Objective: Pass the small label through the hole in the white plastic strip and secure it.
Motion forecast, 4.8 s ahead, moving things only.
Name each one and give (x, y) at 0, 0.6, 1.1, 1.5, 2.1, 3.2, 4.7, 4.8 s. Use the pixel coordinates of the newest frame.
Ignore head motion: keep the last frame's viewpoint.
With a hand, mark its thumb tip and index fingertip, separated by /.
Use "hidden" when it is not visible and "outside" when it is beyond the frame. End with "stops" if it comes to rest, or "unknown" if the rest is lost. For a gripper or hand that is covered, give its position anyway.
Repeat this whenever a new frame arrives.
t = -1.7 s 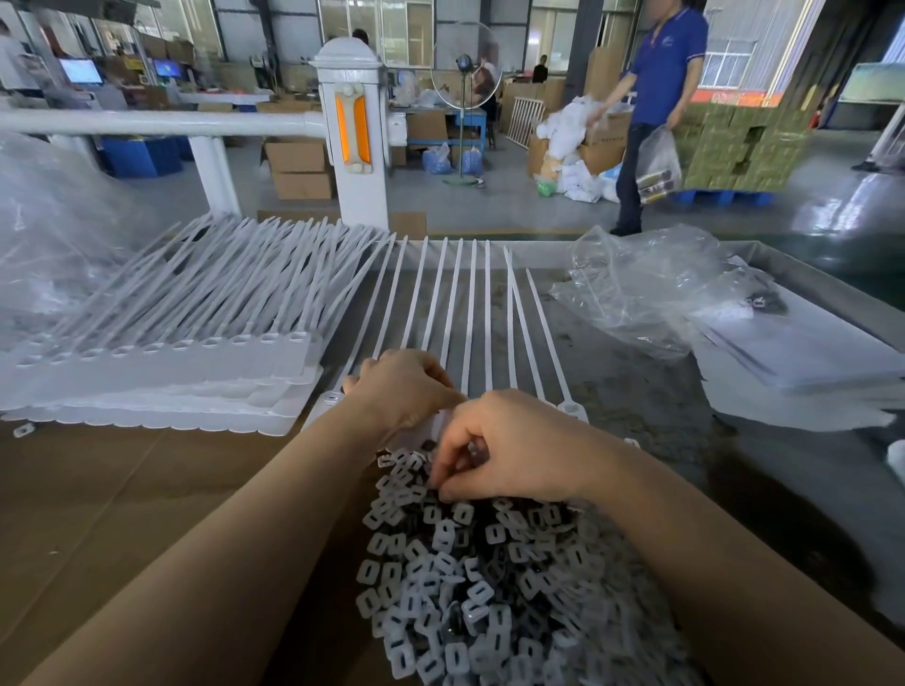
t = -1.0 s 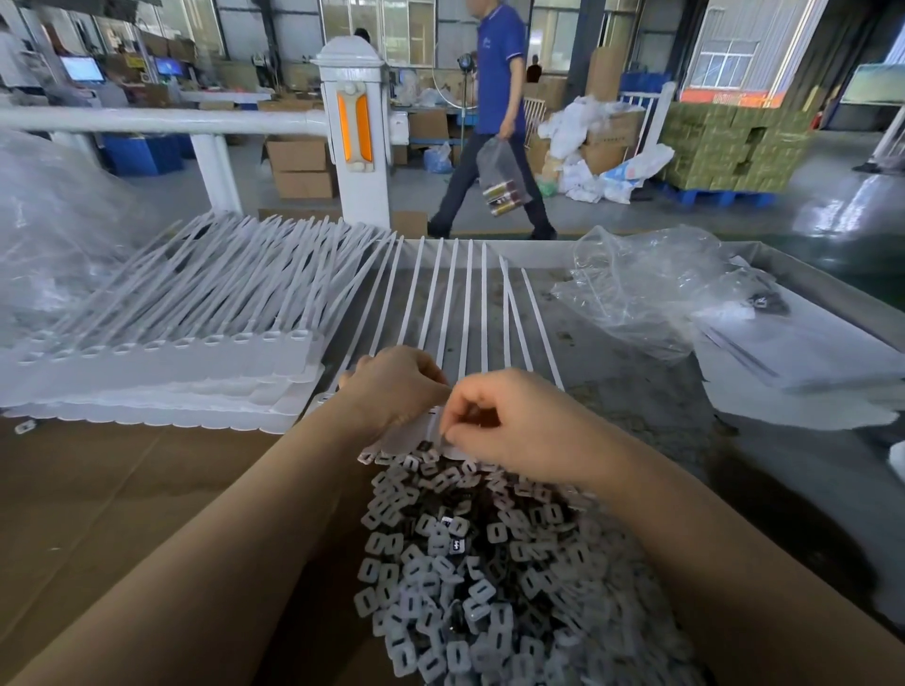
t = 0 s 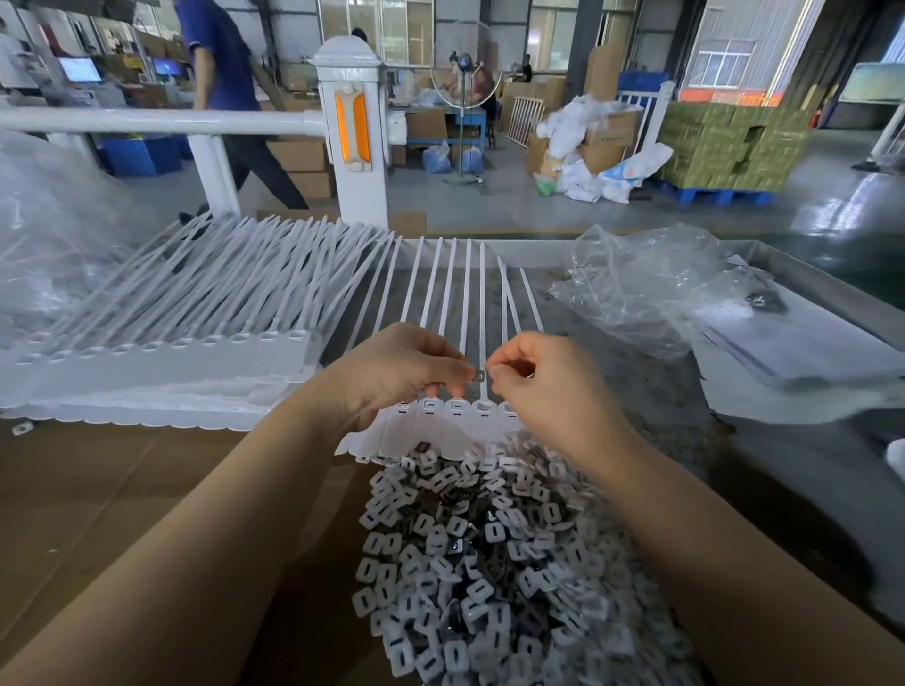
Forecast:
row of joined white plastic seal strips: (441, 351) (441, 351) (436, 354) (436, 354) (438, 354) (424, 359) stops
small metal locking clip: (479, 375) (475, 371) (484, 399) (481, 409) (483, 409) hidden (467, 411) (467, 411)
small metal locking clip: hidden hidden hidden hidden hidden (421, 512) (471, 384) (469, 377)
left hand: (468, 380)/(470, 382) (469, 368)/(469, 374) (465, 425)/(471, 394) (466, 427)/(473, 394) (465, 427)/(473, 393) (449, 426)/(445, 399) (469, 381)/(476, 410) (468, 373)/(475, 403)
right hand: (498, 365)/(484, 366) (484, 365)/(477, 371) (492, 387)/(486, 395) (492, 397)/(484, 402) (490, 395)/(479, 399) (419, 516)/(398, 504) (475, 379)/(471, 385) (474, 376)/(470, 382)

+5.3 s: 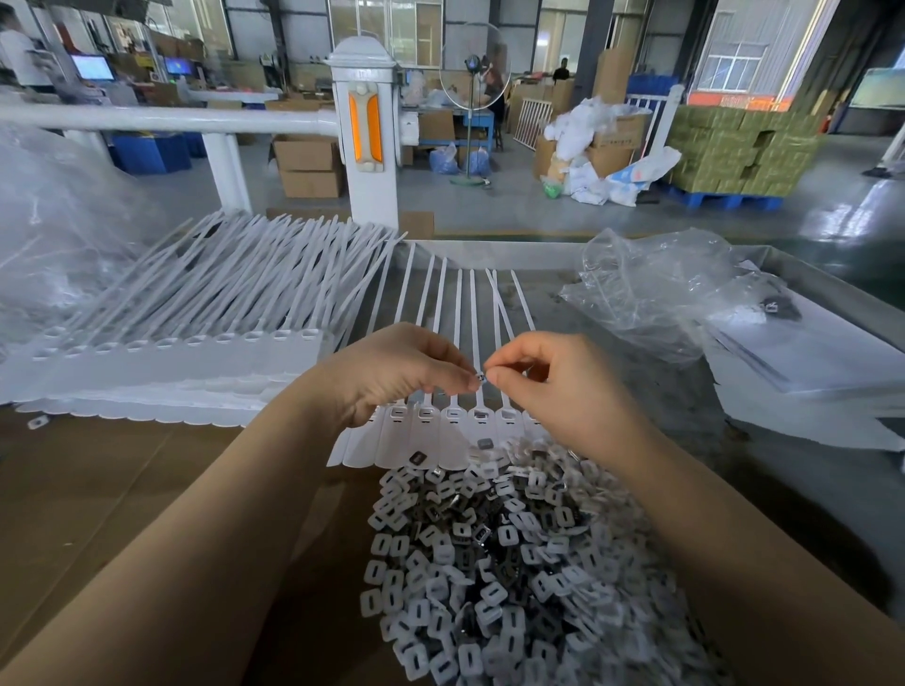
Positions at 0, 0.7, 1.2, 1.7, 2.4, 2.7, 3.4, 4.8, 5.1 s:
small metal locking clip: (481, 376) (489, 370) (505, 408) (503, 414) (504, 415) (506, 414) hidden (503, 414) (503, 414)
small metal locking clip: (417, 458) (417, 458) (417, 458) (417, 458) (417, 458) (417, 458) (416, 457) (494, 356) (494, 370)
left hand: (478, 385)/(475, 387) (485, 370)/(482, 380) (487, 417)/(483, 404) (489, 417)/(486, 406) (486, 419)/(484, 408) (487, 418)/(484, 407) (460, 411)/(477, 407) (482, 363)/(486, 368) (487, 367)/(489, 374)
right hand: (488, 369)/(481, 371) (493, 364)/(488, 370) (512, 398)/(511, 405) (508, 410)/(512, 421) (513, 404)/(497, 410) (519, 399)/(499, 404) (419, 466)/(398, 447) (508, 349)/(494, 339) (498, 357)/(495, 362)

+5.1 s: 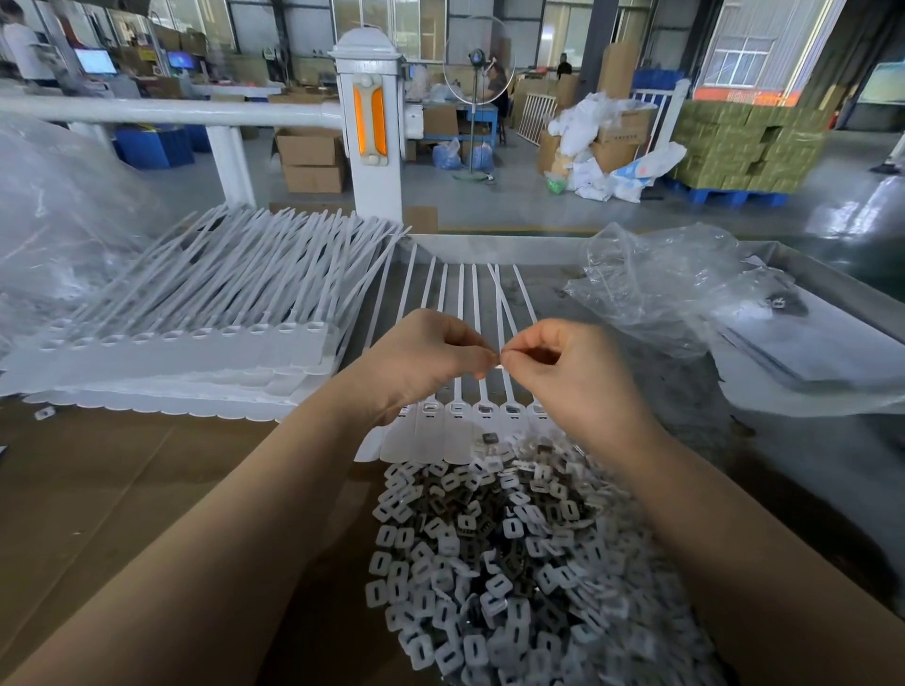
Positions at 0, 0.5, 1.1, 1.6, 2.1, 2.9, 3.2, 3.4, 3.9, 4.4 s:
small metal locking clip: (499, 364) (527, 385) (533, 406) (533, 406) (533, 408) hidden hidden hidden hidden hidden
small metal locking clip: hidden hidden hidden hidden hidden (463, 495) (463, 495) (463, 495) (457, 499) (479, 446)
left hand: (492, 361)/(494, 368) (501, 412)/(505, 392) (495, 417)/(500, 394) (496, 416)/(501, 394) (494, 416)/(499, 393) (480, 400)/(501, 394) (480, 399)/(502, 392) (480, 398)/(497, 390) (480, 399)/(501, 393) (476, 386)/(498, 385)
right hand: (504, 350)/(501, 355) (540, 379)/(539, 398) (553, 400)/(541, 413) (542, 394)/(531, 405) (547, 392)/(529, 401) (475, 449)/(470, 439) (480, 448)/(479, 446) (475, 438)/(469, 440) (457, 499)/(446, 492) (476, 449)/(477, 450)

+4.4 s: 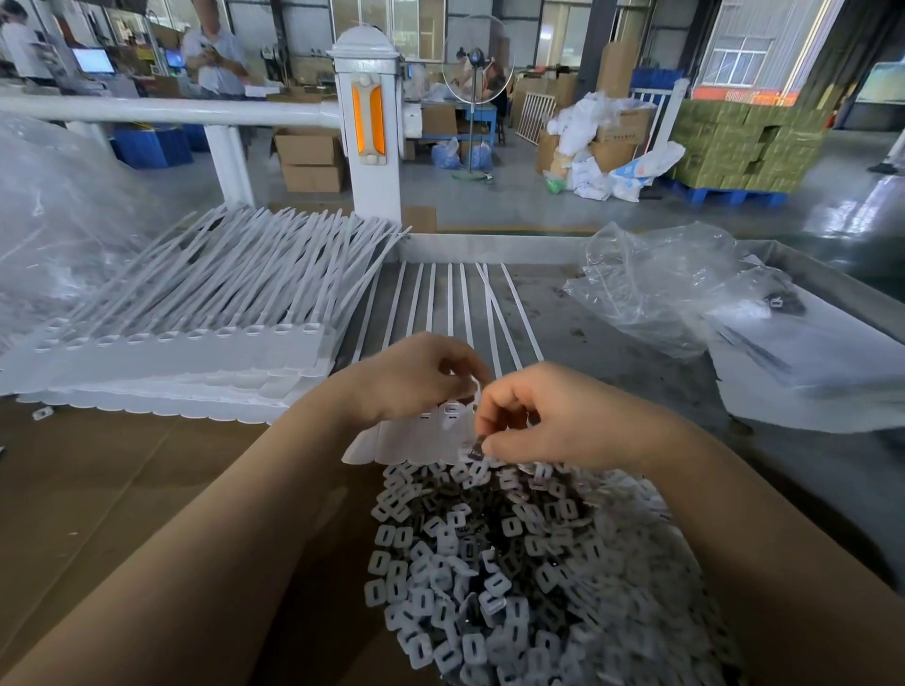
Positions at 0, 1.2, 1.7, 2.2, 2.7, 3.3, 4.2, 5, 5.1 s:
row of joined white plastic seal strips: (427, 355) (427, 355) (427, 355) (427, 355) (427, 357) (431, 356) (460, 353) (466, 352) (468, 352)
small metal locking clip: (478, 446) (496, 352) (501, 353) (510, 363) (539, 386) (525, 380) (563, 406) stops
left hand: (474, 385)/(496, 385) (487, 352)/(485, 363) (496, 372)/(498, 367) (504, 368)/(508, 374) (502, 401)/(506, 395) (518, 374)/(518, 379) (568, 403)/(555, 399) (572, 404)/(558, 405) (573, 406)/(560, 406)
right hand: (474, 449)/(476, 449) (503, 344)/(498, 354) (505, 348)/(500, 356) (513, 366)/(508, 368) (548, 389)/(556, 389) (526, 381)/(523, 387) (564, 345)/(560, 357) stops

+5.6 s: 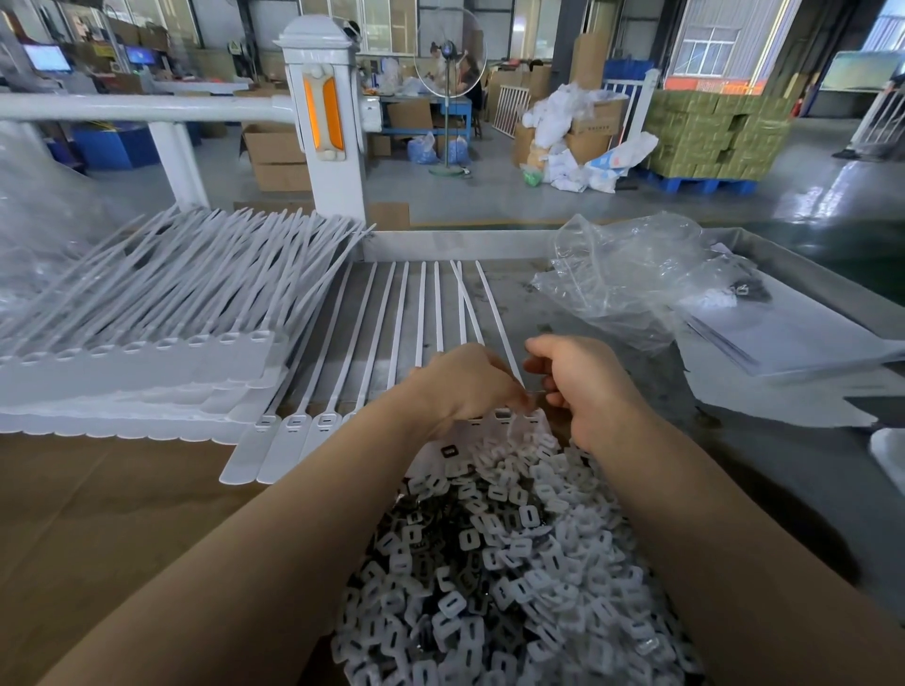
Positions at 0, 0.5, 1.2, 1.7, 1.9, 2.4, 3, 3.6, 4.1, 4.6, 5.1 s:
row of joined white plastic seal strips: (419, 358) (417, 357) (418, 357) (412, 359) (412, 359) (412, 359) (412, 359) (412, 359) (412, 359) (383, 356) (387, 356)
small white plastic slotted cap: hidden hidden hidden hidden hidden hidden (456, 449) (444, 379) (439, 390) (441, 408) (445, 412)
left hand: (536, 402)/(524, 402) (536, 410)/(520, 401) (534, 415)/(529, 409) (533, 394)/(529, 396) (507, 409)/(528, 407) (472, 443)/(488, 432) (464, 440)/(464, 438) (445, 372)/(445, 380) (445, 377)/(436, 386) (445, 388)/(438, 400) (444, 393)/(433, 408)
right hand: (528, 349)/(521, 363) (526, 350)/(519, 365) (527, 347)/(518, 361) (529, 346)/(524, 360) (529, 347)/(525, 355) (507, 348)/(504, 351) (478, 348)/(475, 353) (446, 367)/(446, 370) (458, 376)/(454, 383) (447, 426)/(450, 419) (449, 449)/(464, 434)

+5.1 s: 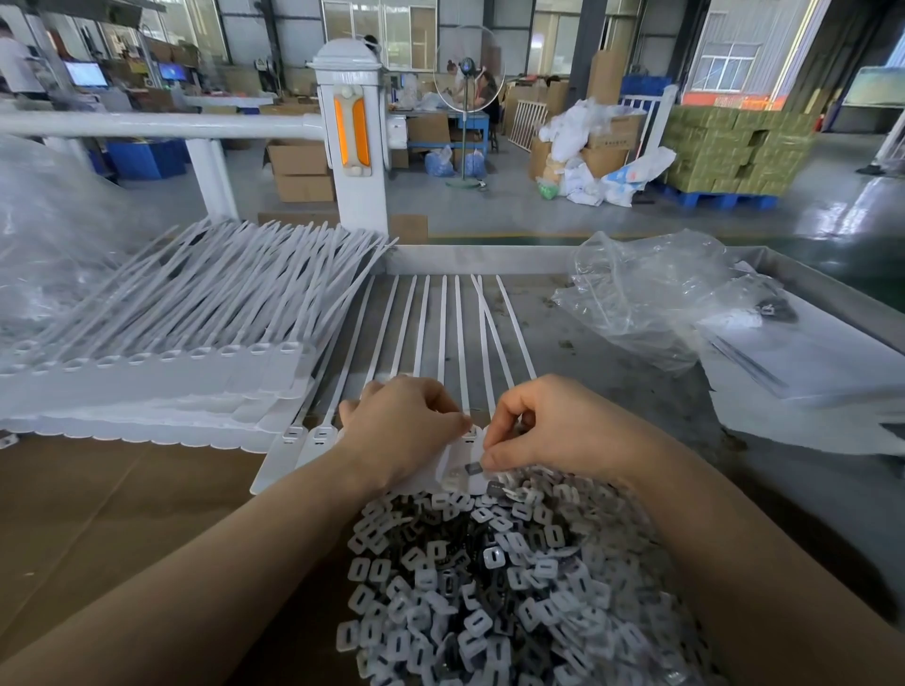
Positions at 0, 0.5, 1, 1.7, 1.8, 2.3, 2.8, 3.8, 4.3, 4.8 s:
small white plastic slotted cap: hidden (480, 464) (490, 416) (495, 396) (494, 391) (496, 418) (496, 427) stops
left hand: (467, 408)/(455, 424) (469, 426)/(454, 416) (469, 403)/(465, 412) (497, 398)/(498, 394) (494, 390)/(495, 391) (494, 401)/(494, 408) (493, 397)/(497, 408) (499, 401)/(492, 415) (500, 419)/(476, 423) (477, 400)/(466, 409)
right hand: (472, 466)/(486, 451) (473, 468)/(483, 455) (480, 410)/(487, 410) (494, 393)/(494, 383) (497, 388)/(491, 384) (510, 391)/(505, 400) (506, 388)/(504, 397) (505, 388)/(504, 394) (504, 391)/(500, 395) (504, 453)/(503, 444)

